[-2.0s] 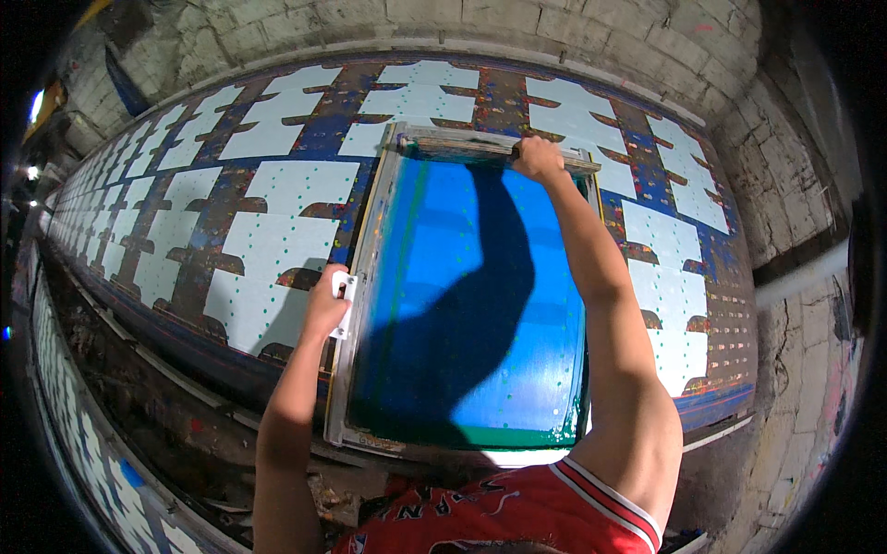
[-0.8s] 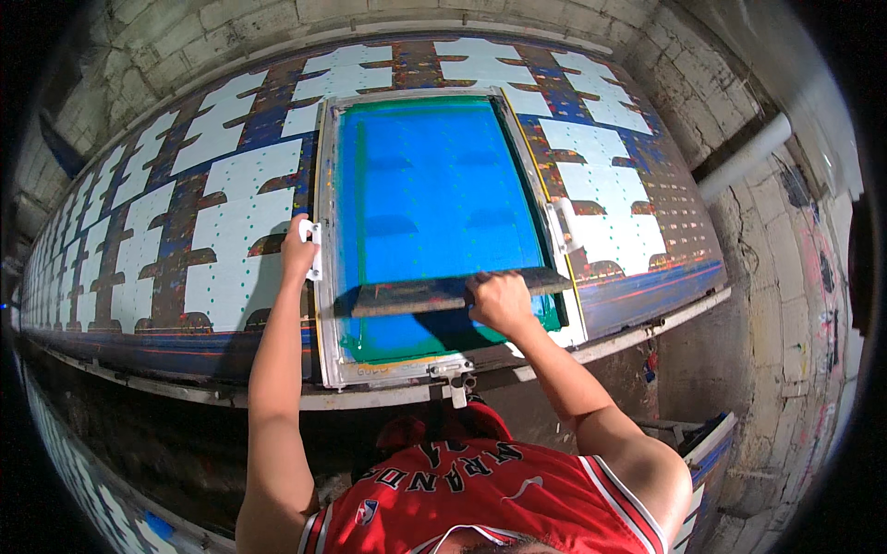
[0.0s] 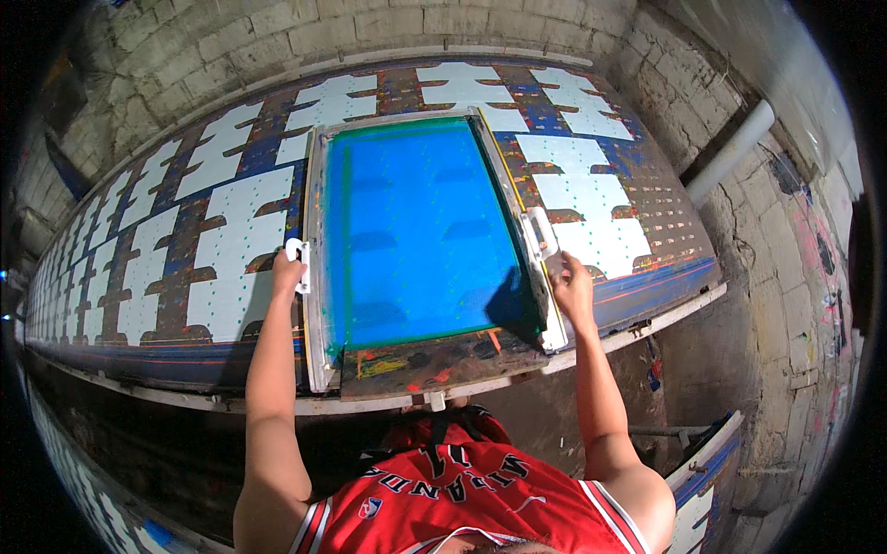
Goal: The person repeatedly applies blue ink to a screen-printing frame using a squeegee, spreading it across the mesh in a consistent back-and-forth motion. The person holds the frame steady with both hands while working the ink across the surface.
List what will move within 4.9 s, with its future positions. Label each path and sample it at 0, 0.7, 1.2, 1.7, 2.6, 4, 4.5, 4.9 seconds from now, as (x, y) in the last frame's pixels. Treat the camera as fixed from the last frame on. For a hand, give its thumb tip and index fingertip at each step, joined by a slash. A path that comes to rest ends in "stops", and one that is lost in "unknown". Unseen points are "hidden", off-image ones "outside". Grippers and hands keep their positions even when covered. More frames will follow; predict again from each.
blue mesh screen-printing frame: (419, 224) (432, 201) (521, 225) (577, 264) (587, 270) (509, 268) (495, 267) (463, 253)
paint-stained wooden squeegee: (443, 363) (450, 359) (471, 403) (476, 403) (475, 399) (478, 416) (499, 419) (502, 397)
left hand: (302, 265)/(297, 256) (283, 225)/(287, 228) (342, 203)/(345, 199) (421, 190)/(422, 180) (430, 192)/(435, 173) (353, 268)/(348, 254) (330, 302)/(327, 286) (312, 316)/(303, 305)
right hand: (548, 277)/(558, 258) (566, 241)/(572, 225) (630, 326)/(650, 300) (647, 391)/(672, 365) (649, 403)/(677, 381) (617, 337)/(632, 305) (612, 302)/(616, 272) (579, 258)/(576, 232)

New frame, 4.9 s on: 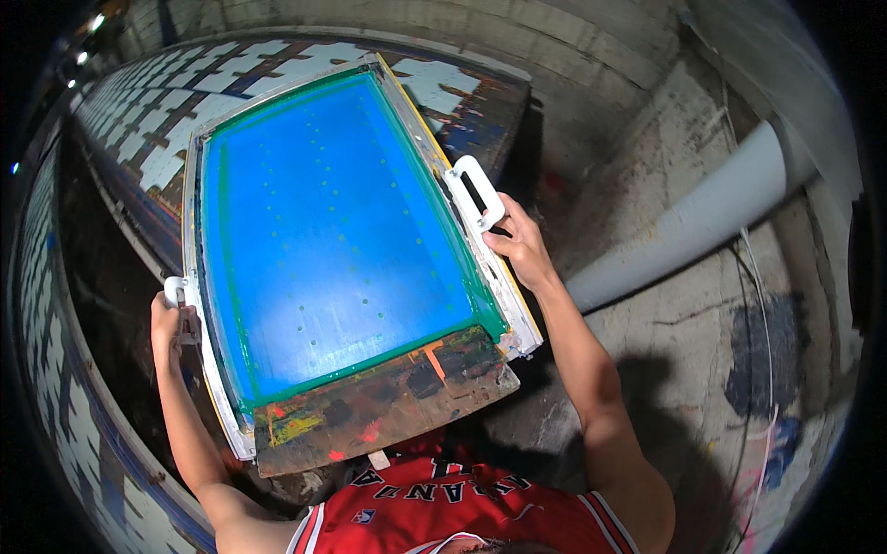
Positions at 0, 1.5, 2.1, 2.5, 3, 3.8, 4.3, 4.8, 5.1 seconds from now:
blue mesh screen-printing frame: (330, 229) (277, 181) (277, 175) (278, 162) (299, 155) (308, 142) (298, 146) (274, 146) (250, 154)
paint-stained wooden squeegee: (388, 403) (359, 315) (352, 328) (333, 313) (313, 298) (294, 285) (299, 287) (303, 271) (302, 265)
left hand: (188, 311)/(180, 298) (154, 311)/(146, 299) (160, 298)/(152, 292) (166, 261)/(161, 257) (186, 223)/(178, 218) (209, 189)/(207, 183) (199, 198)/(196, 194) (179, 226)/(176, 224) (163, 253)/(159, 255)
right hand: (483, 237)/(485, 197) (407, 148)/(398, 130) (416, 140)/(413, 119) (419, 144)/(421, 122) (424, 153)/(435, 131) (412, 159)/(436, 130) (409, 151)/(430, 122) (394, 128)/(403, 106) (356, 116)/(356, 99)

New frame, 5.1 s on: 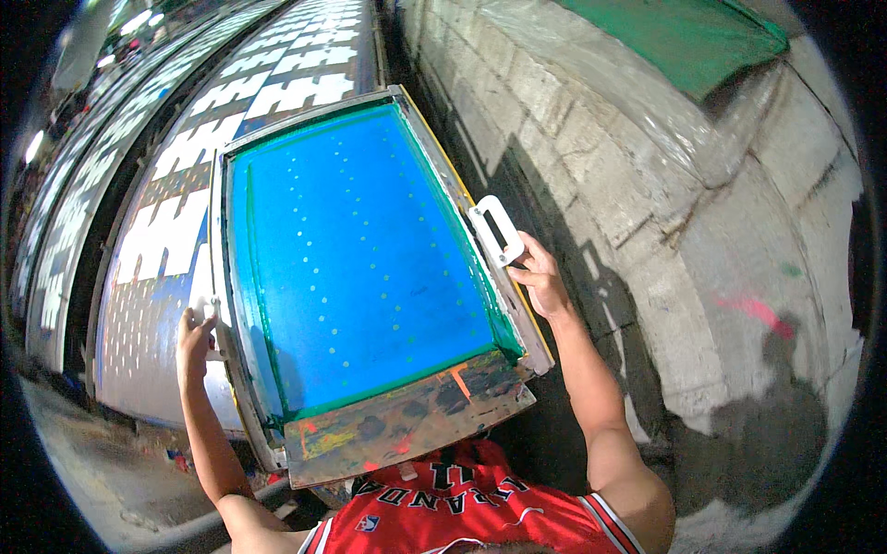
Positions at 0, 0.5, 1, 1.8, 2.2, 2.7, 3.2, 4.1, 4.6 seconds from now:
blue mesh screen-printing frame: (358, 252) (295, 257) (304, 280) (270, 254) (264, 211) (262, 207) (274, 144) (299, 143) (299, 135)
paint-stained wooden squeegee: (412, 422) (400, 398) (482, 359) (434, 272) (406, 224) (387, 202) (370, 143) (393, 146) (389, 139)
left hand: (212, 314)/(203, 308) (178, 378)/(173, 377) (233, 469)/(226, 470) (238, 457)/(234, 461) (225, 393)/(219, 399) (225, 374)/(221, 382) (247, 248)/(234, 258) (286, 231)/(276, 237) (285, 216)/(275, 223)
right hand: (508, 268)/(506, 234) (432, 221)/(420, 195) (432, 189)/(405, 170) (356, 155)/(330, 144) (344, 122)/(323, 118) (322, 122)/(303, 122) (325, 92)/(312, 93) (349, 96)/(341, 98) (349, 94)/(341, 95)

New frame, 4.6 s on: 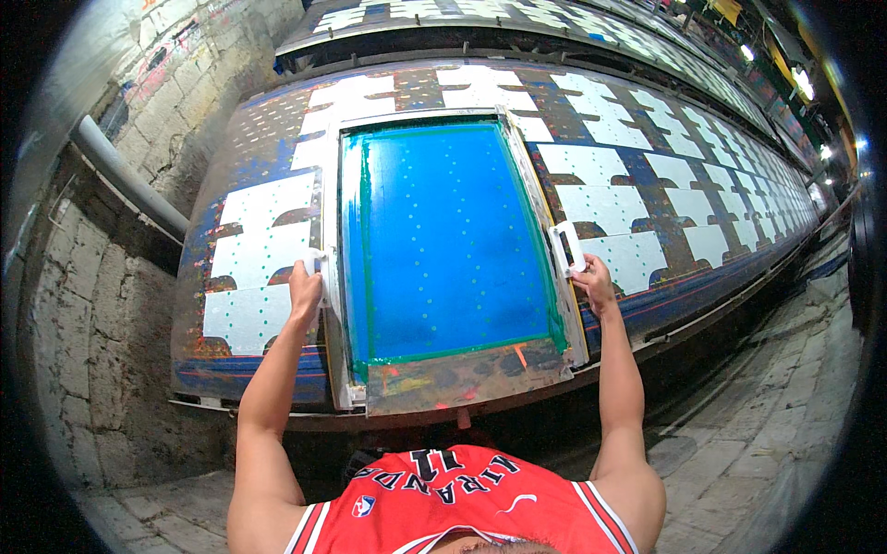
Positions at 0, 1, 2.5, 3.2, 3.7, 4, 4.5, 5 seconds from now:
paint-stained wooden squeegee: (467, 378) (471, 380) (465, 380) (468, 379) (468, 366) (472, 359) (476, 361) (451, 229)
left hand: (314, 276)/(311, 265) (321, 278)/(312, 270) (330, 282)/(312, 270) (329, 282)/(312, 269) (332, 278)/(315, 265) (330, 277)/(316, 263) (332, 279)/(315, 266) (333, 285)/(314, 272)
right hand: (573, 270)/(577, 256) (547, 302)/(555, 283) (569, 253)/(569, 251) (552, 272)/(559, 249) (501, 381)/(493, 363) (492, 371)/(494, 362) (493, 372)/(494, 361) (468, 228)/(467, 227)

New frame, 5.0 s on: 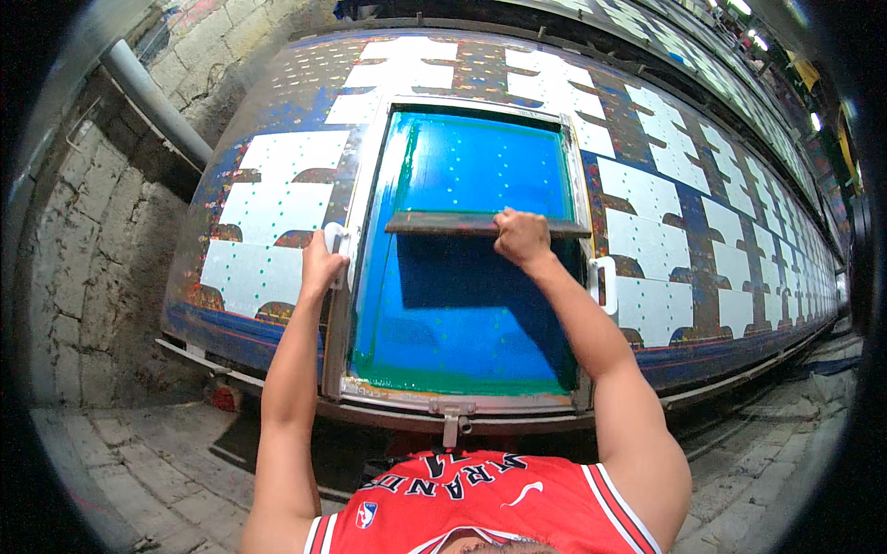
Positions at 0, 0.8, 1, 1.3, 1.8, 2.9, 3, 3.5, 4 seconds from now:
paint-stained wooden squeegee: (485, 226) (495, 111) (486, 116) (493, 160) (481, 316) (470, 380) (471, 380) (481, 355) (502, 139)
right hand: (504, 231)/(503, 229) (509, 118)/(506, 114) (506, 122)/(501, 118) (512, 163)/(507, 162) (500, 329)/(497, 322) (480, 401)/(481, 389) (478, 402)/(478, 389) (491, 370)/(490, 362) (505, 145)/(495, 132)

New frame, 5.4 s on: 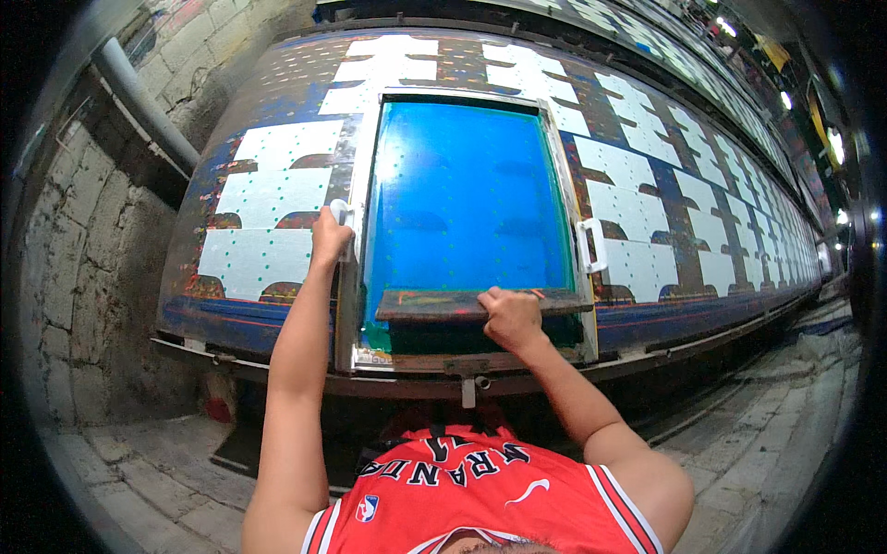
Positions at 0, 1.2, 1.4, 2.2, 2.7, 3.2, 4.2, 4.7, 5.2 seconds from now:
blue mesh screen-printing frame: (468, 215) (471, 211) (471, 211) (489, 202) (604, 193) (648, 208) (667, 229) (708, 222) (705, 226)
paint-stained wooden squeegee: (482, 303) (466, 357) (466, 358) (476, 351) (593, 334) (647, 340) (647, 351) (701, 315) (704, 317)
left hand: (348, 231)/(333, 216) (331, 230)/(324, 220) (330, 232)/(325, 219) (331, 213)/(324, 205) (471, 191)/(463, 184) (554, 204)/(542, 201) (567, 202)/(557, 189) (649, 205)/(640, 196) (657, 227)/(647, 219)
right hand: (495, 314)/(487, 304) (590, 256)/(593, 241) (590, 254)/(590, 241) (614, 244)/(608, 230) (690, 243)/(687, 228) (716, 253)/(715, 239) (726, 277)/(725, 263) (749, 255)/(746, 246) (739, 257)/(737, 249)

